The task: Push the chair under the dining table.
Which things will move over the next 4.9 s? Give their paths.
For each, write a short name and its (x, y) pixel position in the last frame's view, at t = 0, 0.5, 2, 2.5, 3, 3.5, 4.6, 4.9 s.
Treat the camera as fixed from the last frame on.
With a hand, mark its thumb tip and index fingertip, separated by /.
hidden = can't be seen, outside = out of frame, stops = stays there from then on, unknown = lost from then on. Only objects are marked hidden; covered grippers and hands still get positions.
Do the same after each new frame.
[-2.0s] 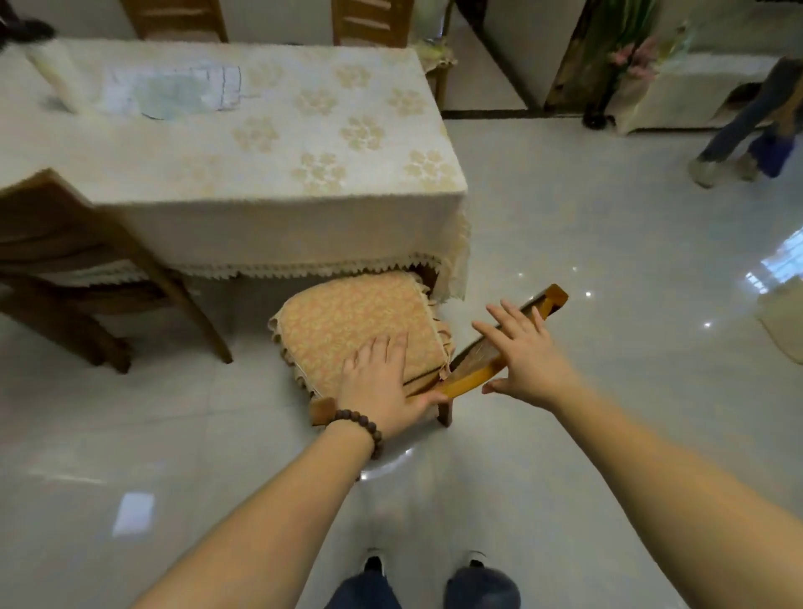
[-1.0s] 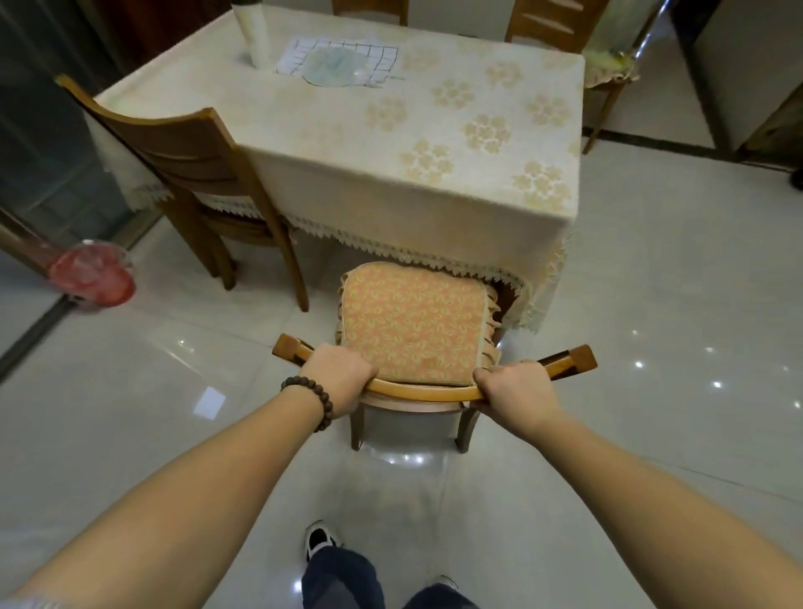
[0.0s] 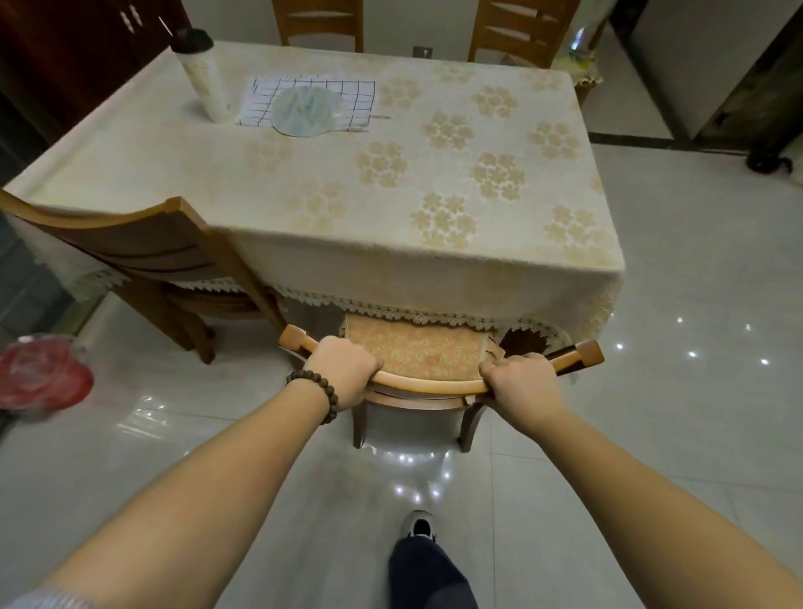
wooden chair with peach cushion: (420, 379) (421, 326) (414, 311) stops
left hand: (371, 371)/(369, 370) (379, 288)/(375, 284) (435, 325)/(419, 279) (608, 380)/(595, 329) outside/(793, 310) (800, 235)/(766, 212) (708, 15)/(683, 9) outside
right hand: (476, 386)/(486, 377) (466, 295)/(473, 293) (474, 332)/(502, 302) (683, 417)/(715, 404) outside outside (733, 26)/(730, 20) (686, 7)/(682, 1)

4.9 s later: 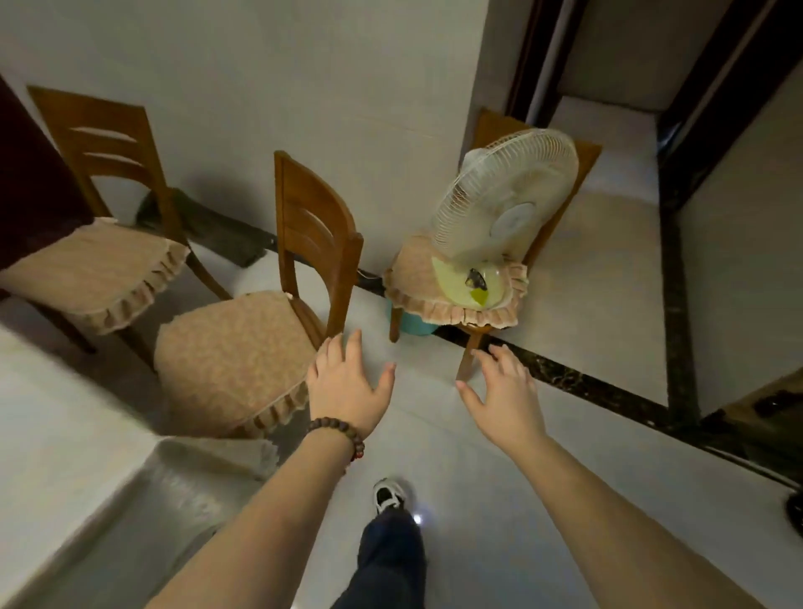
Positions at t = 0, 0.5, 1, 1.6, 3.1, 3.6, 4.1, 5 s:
wooden chair with peach cushion: (261, 333) (261, 333) (267, 318) (273, 317) (196, 313) (189, 291) (195, 278) (190, 291)
left hand: (392, 355)/(356, 323) (365, 184)/(332, 173) (334, 167)/(295, 166) (350, 218)/(331, 205) (228, 244)/(216, 227) (234, 216)/(210, 205) (225, 192)/(218, 213) (212, 228)/(212, 232)
right hand: (460, 380)/(474, 351) (398, 196)/(400, 177) (345, 170)/(325, 152) (334, 198)/(314, 198) (227, 212)/(221, 205) (217, 190)/(199, 187) (209, 186)/(191, 184) (182, 216)/(158, 210)

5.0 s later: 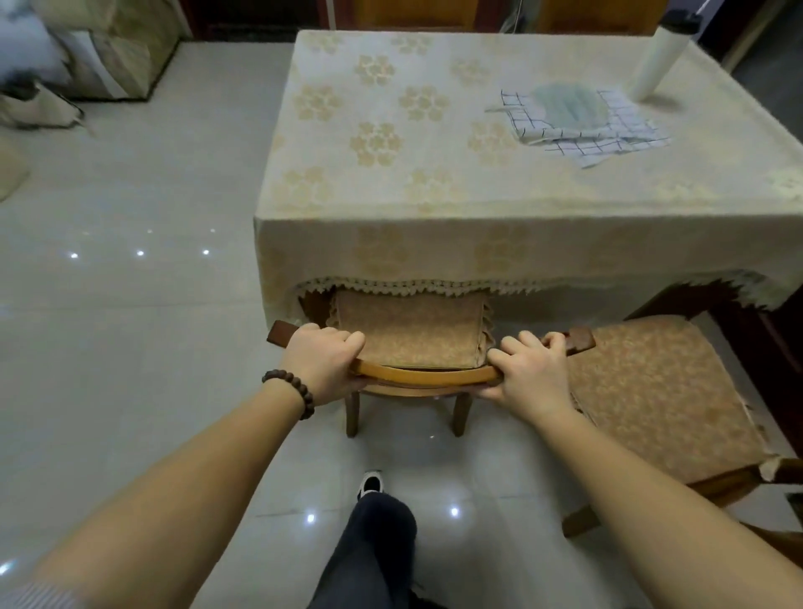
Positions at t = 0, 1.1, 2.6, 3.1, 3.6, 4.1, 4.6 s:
wooden chair with peach cushion: (414, 358) (406, 293) (417, 299) (405, 289) (396, 282) stops
left hand: (378, 376)/(352, 355) (373, 246)/(351, 229) (376, 251)/(368, 226) (376, 241)/(371, 197) (524, 243)/(511, 216) outside outside
right hand: (468, 389)/(501, 371) (442, 254)/(470, 244) (446, 247)/(472, 244) (432, 247)/(447, 206) (552, 250)/(576, 235) outside outside

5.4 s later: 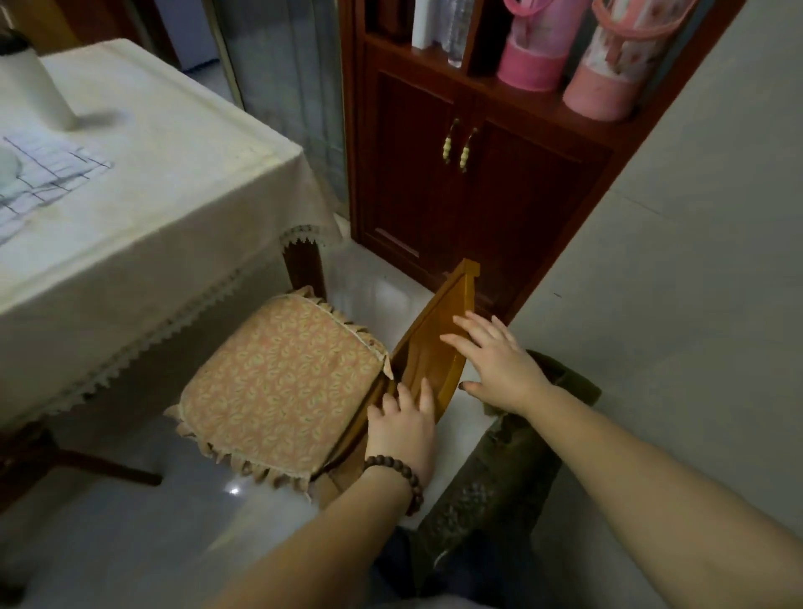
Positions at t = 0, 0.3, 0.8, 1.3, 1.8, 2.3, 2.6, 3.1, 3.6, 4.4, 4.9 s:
wooden chair with peach cushion: (333, 389) (342, 387) (336, 394) (314, 388) (289, 370) (268, 354) (246, 345) (244, 344) (216, 343) (215, 303) (194, 316)
left hand: (426, 424)/(424, 369) (424, 433)/(419, 369) (404, 437)/(389, 395) (358, 433)/(347, 386) (302, 390)/(303, 346) (236, 351)/(238, 321) (193, 339)/(190, 303) (183, 346)/(169, 330) (120, 339)/(104, 321) (135, 275)/(112, 253) (103, 285)/(70, 254)
right hand: (456, 378)/(441, 328) (452, 379)/(420, 339) (461, 363)/(434, 356) (424, 376)/(397, 359) (376, 345)/(357, 329) (322, 312)/(301, 296) (277, 299)/(264, 280) (278, 289)/(258, 266) (224, 284)/(207, 265) (219, 226)/(206, 210) (193, 238)/(175, 223)

